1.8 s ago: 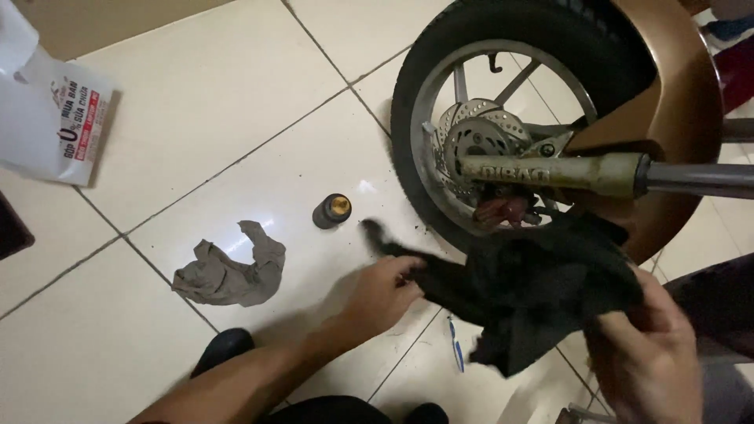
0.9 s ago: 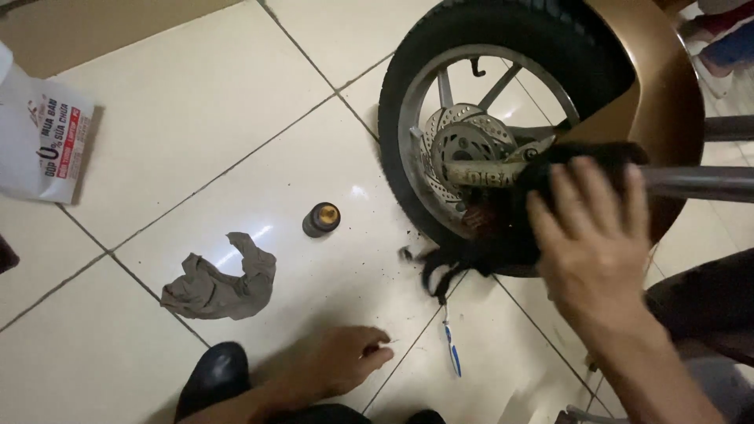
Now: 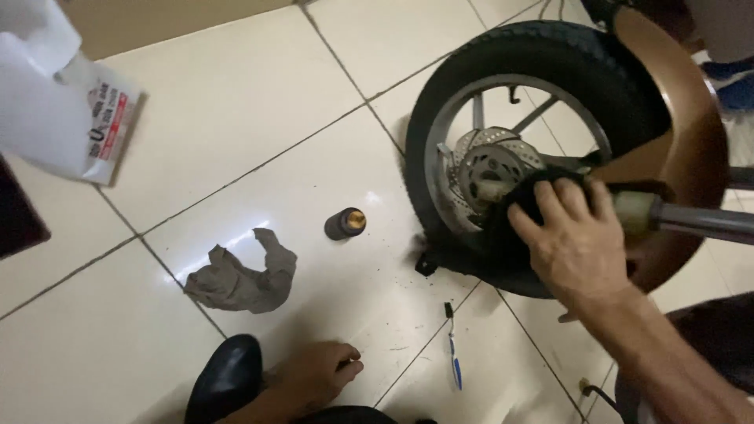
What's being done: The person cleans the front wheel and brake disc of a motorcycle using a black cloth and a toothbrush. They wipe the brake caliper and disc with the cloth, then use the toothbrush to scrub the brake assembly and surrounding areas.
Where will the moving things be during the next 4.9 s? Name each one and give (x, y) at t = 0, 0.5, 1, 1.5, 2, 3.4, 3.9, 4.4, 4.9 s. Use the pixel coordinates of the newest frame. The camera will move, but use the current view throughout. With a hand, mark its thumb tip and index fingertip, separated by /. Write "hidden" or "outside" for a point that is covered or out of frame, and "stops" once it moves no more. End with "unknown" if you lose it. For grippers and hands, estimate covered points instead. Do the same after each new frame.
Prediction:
black cloth: (507, 236) (474, 223) (460, 219) (446, 216) (517, 266) (489, 254) (509, 327) (462, 323) (475, 331)
left hand: (360, 364)/(356, 364) (349, 356)/(346, 358) (347, 360)/(343, 358) (344, 365)/(340, 361) (348, 370)/(343, 372) (369, 348)/(370, 341) (440, 340)/(438, 331) (471, 308)/(465, 310) (505, 321)/(491, 291)
right hand: (540, 218)/(522, 198) (499, 208)/(479, 180) (483, 181)/(475, 167) (467, 193)/(467, 178) (564, 298)/(551, 202) (515, 268)/(509, 231) (545, 294)/(545, 273) (464, 341)/(469, 297) (481, 312)/(476, 304)

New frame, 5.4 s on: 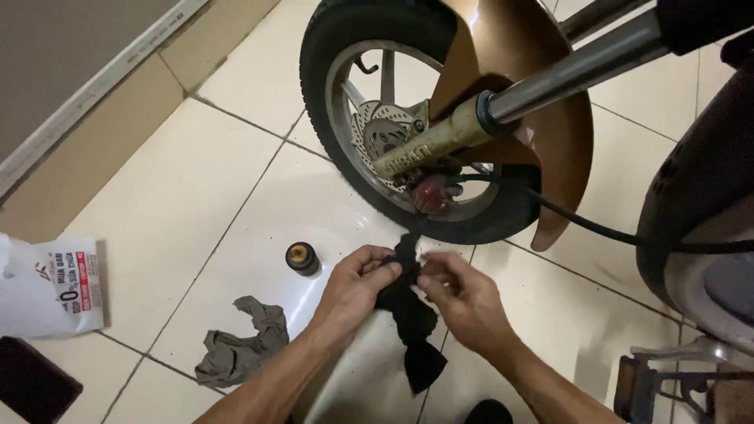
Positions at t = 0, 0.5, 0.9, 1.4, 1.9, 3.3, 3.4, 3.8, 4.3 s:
black cloth: (408, 304) (423, 290) (404, 277) (413, 222) (416, 199) (433, 193) (433, 201) (416, 275) (414, 307)
left hand: (400, 266)/(400, 260) (416, 311)/(411, 272) (407, 275)/(395, 239) (397, 225)/(384, 204) (382, 204)/(372, 188) (377, 195)/(383, 183) (380, 206)/(388, 194) (388, 284)/(393, 263) (397, 286)/(398, 262)
right hand: (419, 284)/(416, 255) (442, 276)/(432, 244) (434, 270)/(430, 234) (439, 185)/(414, 185) (417, 178)/(409, 182) (440, 191)/(432, 182) (443, 209)/(428, 189) (443, 294)/(434, 282) (428, 325)/(420, 318)

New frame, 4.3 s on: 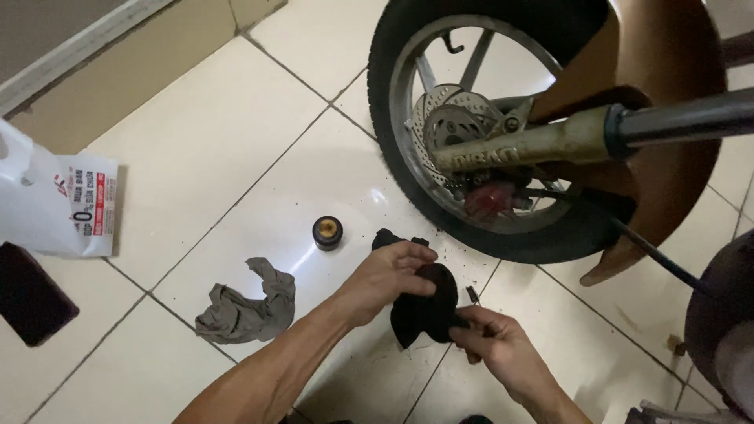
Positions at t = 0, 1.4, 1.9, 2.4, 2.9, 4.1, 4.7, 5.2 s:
black cloth: (424, 306) (438, 258) (432, 236) stops
blue and white toothbrush: (476, 303) (484, 338) (443, 286) (449, 244) (439, 222) (443, 208) (428, 228) (452, 217)
left hand: (431, 288)/(434, 262) (412, 237)/(430, 204) (549, 169)/(523, 114) (534, 153)/(517, 122) (517, 149)/(495, 127) (505, 155)/(496, 129) (507, 157)/(487, 127) (509, 160)/(487, 127)
right hand: (451, 334)/(442, 324) (485, 358)/(492, 356) (449, 317)/(437, 302) (451, 270)/(430, 258) (451, 217)/(436, 217) (439, 222)/(414, 227) (428, 240)/(410, 231) (460, 227)/(445, 217)

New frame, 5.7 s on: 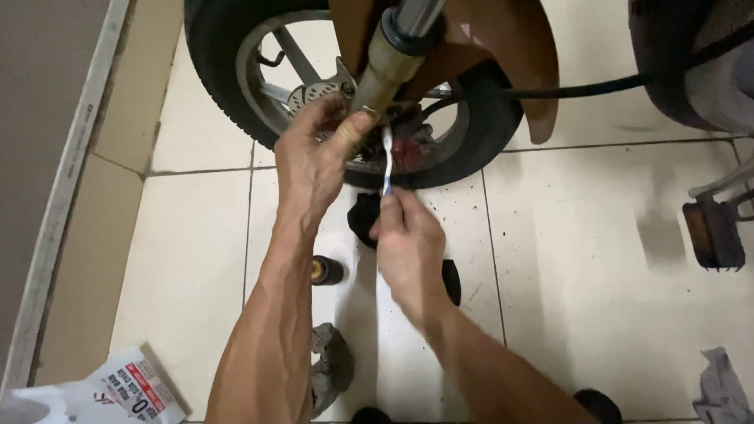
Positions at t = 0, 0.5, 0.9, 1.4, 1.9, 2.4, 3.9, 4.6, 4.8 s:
blue and white toothbrush: (388, 188) (382, 188) (376, 191) (382, 187) (380, 188) (389, 191) (424, 145) (395, 137) (405, 127)
left hand: (375, 110)/(347, 99) (375, 113)/(346, 98) (374, 112)/(347, 96) (373, 115)/(345, 98) (372, 113)/(345, 98) (374, 115)/(347, 101) (360, 116)/(350, 95) stops
right hand: (392, 192)/(381, 192) (385, 190)/(371, 191) (377, 204)/(366, 200) (382, 201)/(374, 194) (379, 193)/(372, 186) (380, 206)/(379, 193) (443, 156)/(444, 148) (415, 134)/(423, 126) (426, 118)/(437, 121)

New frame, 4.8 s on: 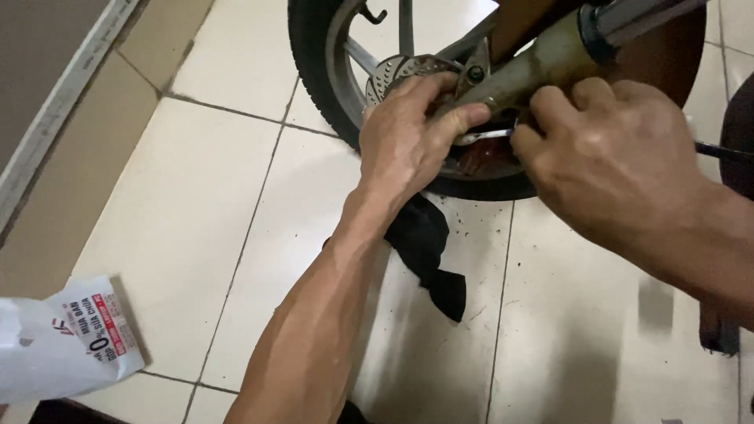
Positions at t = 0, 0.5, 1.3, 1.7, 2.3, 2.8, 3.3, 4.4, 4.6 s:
blue and white toothbrush: (511, 132) (539, 131) (542, 151) (493, 219) (437, 188) (435, 185) (440, 187) (449, 196) (456, 209)
right hand: (541, 130)/(550, 137) (595, 146)/(577, 139) (594, 169)/(581, 164) (502, 232)/(496, 227) (433, 193)/(432, 192) (434, 186)/(432, 189) (430, 189)/(428, 195) (441, 212)/(433, 213) (443, 219)/(438, 225)

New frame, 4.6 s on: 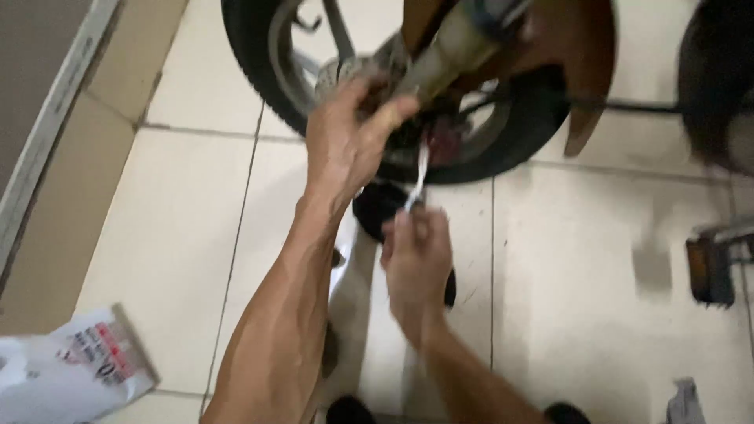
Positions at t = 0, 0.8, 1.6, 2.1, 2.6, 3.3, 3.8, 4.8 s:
blue and white toothbrush: (411, 203) (412, 195) (434, 194) (390, 201) (393, 188) (406, 182) (406, 182) (395, 187)
right hand: (399, 214)/(396, 220) (414, 208)/(409, 205) (444, 201)/(450, 207) (391, 198)/(390, 207) (393, 184)/(391, 196) (404, 187)/(401, 201) (398, 189)/(398, 200) (386, 199)/(386, 210)

